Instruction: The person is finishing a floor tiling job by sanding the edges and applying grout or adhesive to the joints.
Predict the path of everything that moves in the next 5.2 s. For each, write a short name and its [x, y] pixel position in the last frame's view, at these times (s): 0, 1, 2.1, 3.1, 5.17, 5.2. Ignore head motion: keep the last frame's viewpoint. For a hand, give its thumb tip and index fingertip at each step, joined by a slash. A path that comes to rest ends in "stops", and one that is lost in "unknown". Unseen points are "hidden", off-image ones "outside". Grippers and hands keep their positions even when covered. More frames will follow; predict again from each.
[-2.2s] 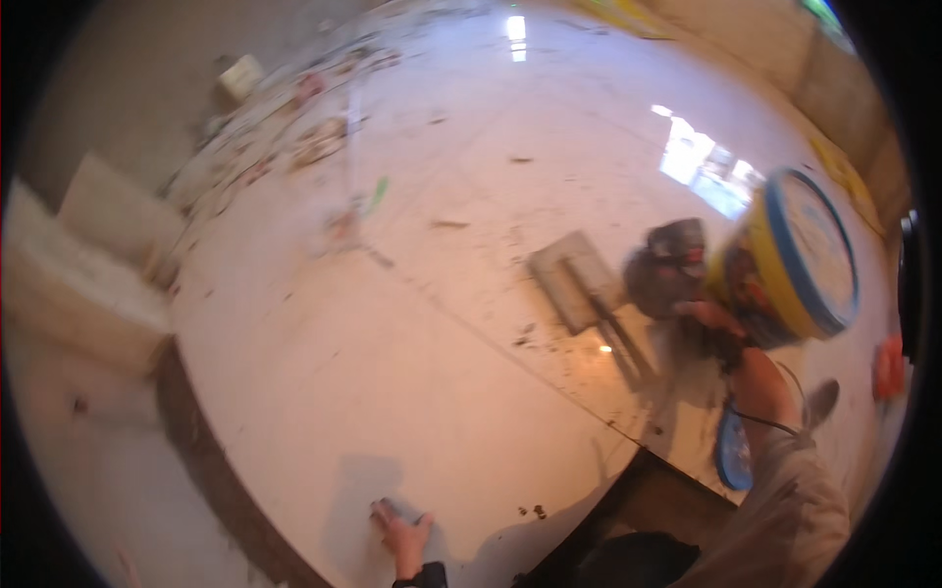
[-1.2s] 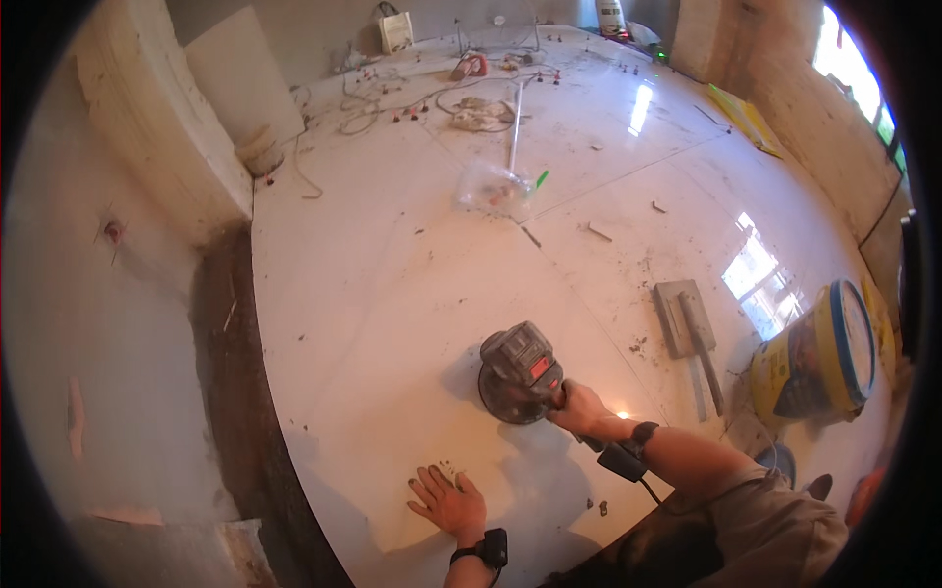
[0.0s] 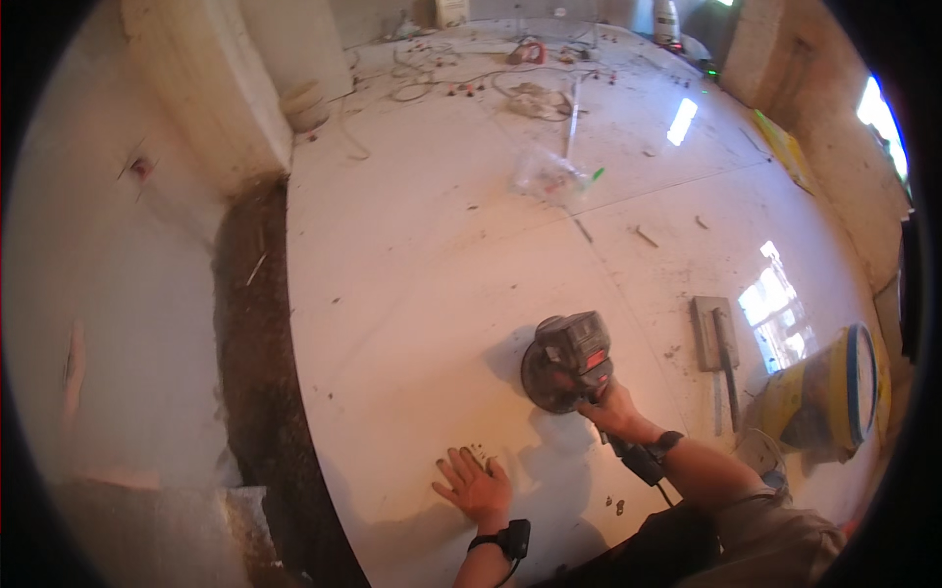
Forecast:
cordless tile vibrator with round suction base: [567, 362] [421, 372] [421, 367] [409, 370] [505, 476] [507, 474]
left hand: [494, 461]/[463, 449] [443, 509]/[412, 495] [445, 507]/[419, 493] [439, 504]/[408, 491] [440, 557]/[414, 543] [441, 556]/[414, 542]
right hand: [581, 407]/[588, 392] [447, 399]/[457, 384] [449, 394]/[454, 382] [428, 406]/[453, 397] [547, 503]/[562, 479] [546, 501]/[561, 477]

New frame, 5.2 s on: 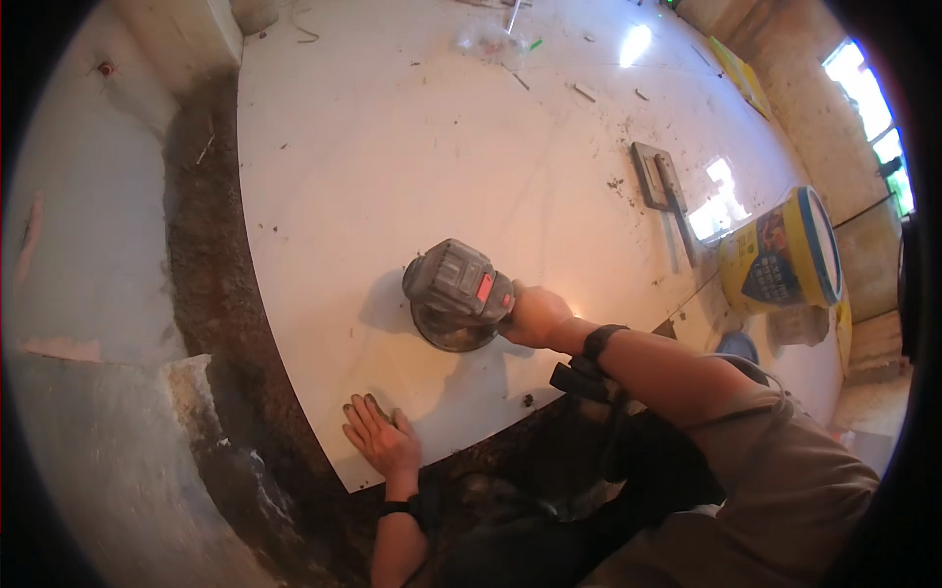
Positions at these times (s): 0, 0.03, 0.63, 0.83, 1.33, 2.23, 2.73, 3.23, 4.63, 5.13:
cordless tile vibrator with round suction base: [455, 295] [456, 294] [528, 295] [552, 298] [555, 300] [545, 265] [463, 196] [476, 201] [403, 257] [395, 281]
left hand: [396, 414]/[366, 399] [397, 413]/[366, 398] [387, 415]/[357, 399] [382, 423]/[353, 408] [385, 423]/[354, 408] [396, 416]/[365, 403] [411, 419]/[378, 406] [423, 426]/[389, 414] [418, 414]/[387, 401] [420, 413]/[394, 399]
right hand: [503, 323]/[516, 298] [502, 322]/[515, 296] [575, 308]/[578, 284] [594, 320]/[601, 298] [596, 325]/[608, 305] [579, 302]/[587, 293] [494, 232]/[504, 225] [507, 232]/[519, 228] [438, 292]/[455, 271] [439, 303]/[445, 294]

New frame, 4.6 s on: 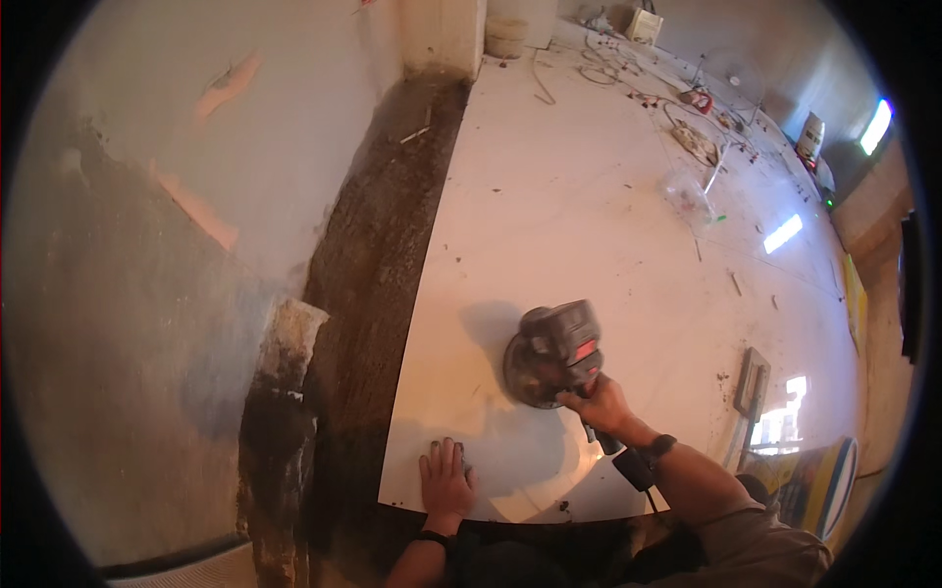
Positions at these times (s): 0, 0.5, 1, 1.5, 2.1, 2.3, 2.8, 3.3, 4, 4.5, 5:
cordless tile vibrator with round suction base: [552, 354] [527, 364] [533, 360] [514, 352] [524, 342] [525, 298] [513, 278] [502, 277] [604, 328] [657, 295] [657, 294]
left hand: [473, 473]/[457, 449] [478, 474]/[464, 452] [483, 476]/[470, 452] [478, 473]/[463, 448] [495, 417]/[474, 393] [499, 421]/[477, 395] [495, 429]/[474, 402] [486, 427]/[465, 398] [484, 416]/[467, 390] [566, 417]/[562, 355] [561, 422]/[560, 359]
right hand: [564, 397]/[581, 386] [554, 403]/[560, 398] [554, 401]/[564, 400] [536, 390]/[546, 379] [539, 376]/[556, 371] [541, 335]/[555, 331] [530, 316]/[541, 311] [512, 312]/[531, 305] [627, 362]/[640, 348] [660, 333]/[663, 332] [661, 333]/[665, 333]

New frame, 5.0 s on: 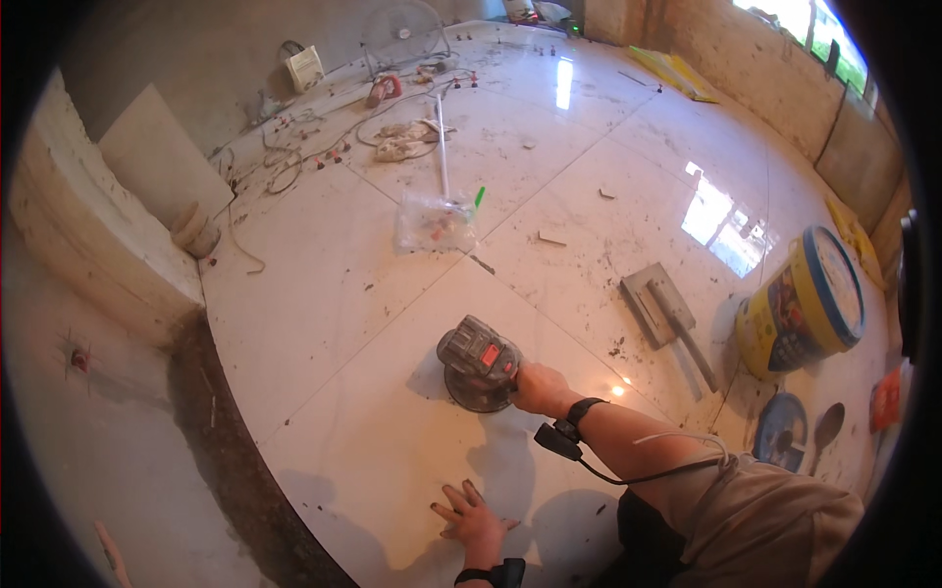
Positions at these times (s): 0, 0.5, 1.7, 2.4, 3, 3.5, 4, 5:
cordless tile vibrator with round suction base: [480, 363] [472, 361] [613, 472] [764, 373] [856, 272] [859, 279] stops
square rubber tile beater with handle: [659, 307] [659, 307] [659, 307] [659, 307] [659, 307] [659, 307] [659, 307] [617, 336]
small flat gray shim: hidden hidden hidden hidden hidden hidden [511, 476] outside
left hand: [515, 522]/[463, 485] [514, 522]/[461, 485] [519, 546]/[474, 516] [587, 501]/[563, 458] [656, 471]/[655, 423] [683, 476]/[684, 440] [540, 478]/[521, 466] outside
right hand: [516, 393]/[522, 382] [503, 397]/[515, 370] [663, 499]/[664, 476] [784, 427]/[790, 410] [876, 295]/[874, 289] [878, 299]/[877, 295] [879, 309]/[884, 293] [656, 378]/[654, 392]

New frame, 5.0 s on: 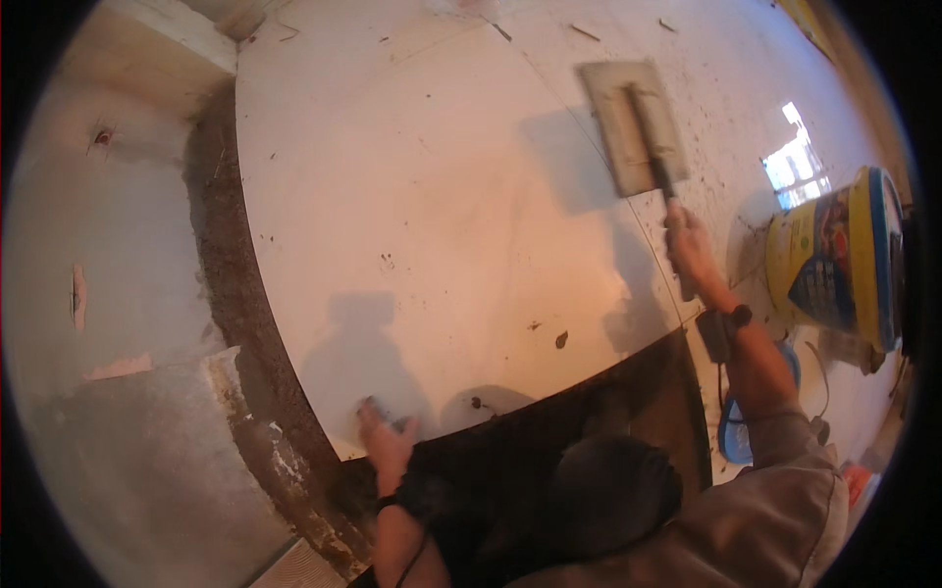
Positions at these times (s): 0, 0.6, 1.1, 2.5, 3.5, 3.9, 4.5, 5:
square rubber tile beater with handle: [633, 128] [450, 312] [484, 291] [442, 137] [462, 171] stops
small flat gray shim: [377, 409] [415, 397] [409, 392] [391, 289] [387, 190] [389, 197] [370, 58] [377, 47]
left hand: [409, 415]/[368, 401] [435, 395]/[402, 391] [425, 389]/[394, 385] [411, 293]/[384, 283] [396, 190]/[374, 184] [402, 201]/[378, 194] [379, 59]/[364, 57] [387, 46]/[369, 47]
right hand: [667, 206]/[661, 227] [510, 341]/[530, 344] [534, 333]/[548, 339] [463, 188]/[473, 213] [567, 167]/[574, 142] [502, 124]/[507, 104] [507, 136]/[509, 119] [512, 1]/outside

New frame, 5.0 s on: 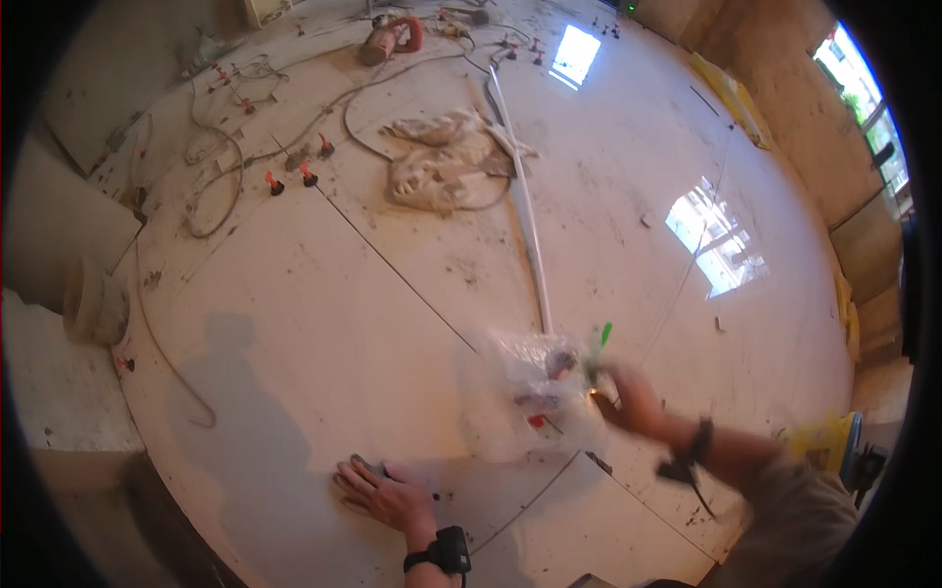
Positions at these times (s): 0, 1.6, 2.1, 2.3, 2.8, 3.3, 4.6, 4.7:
dirty beige rag: [446, 162] [730, 471] [671, 467] [630, 432] [676, 470] [691, 478] [710, 447] [710, 447]
clear plastic bag of tile levelers: [536, 397] [536, 397] [536, 397] [522, 373] [501, 364] stops
putty knife with wooden handle: [508, 143] [739, 421] [737, 430] stops
small flat gray shim: [369, 467] [359, 451] [356, 455] [358, 451] [325, 456] [445, 583] [463, 587] [462, 587]
left hand: [387, 466]/[352, 463] [376, 451]/[341, 446] [375, 452]/[340, 447] [379, 449]/[343, 444] [347, 444]/[311, 440] [463, 582]/[429, 578] [479, 584]/[441, 581] [479, 584]/[440, 582]
right hand: [587, 398]/[583, 374] [766, 456]/[763, 450] [618, 491]/[605, 476] [570, 435]/[556, 422] [634, 494]/[631, 482] [631, 490]/[629, 479] [562, 407]/[549, 403] [560, 406]/[551, 405]

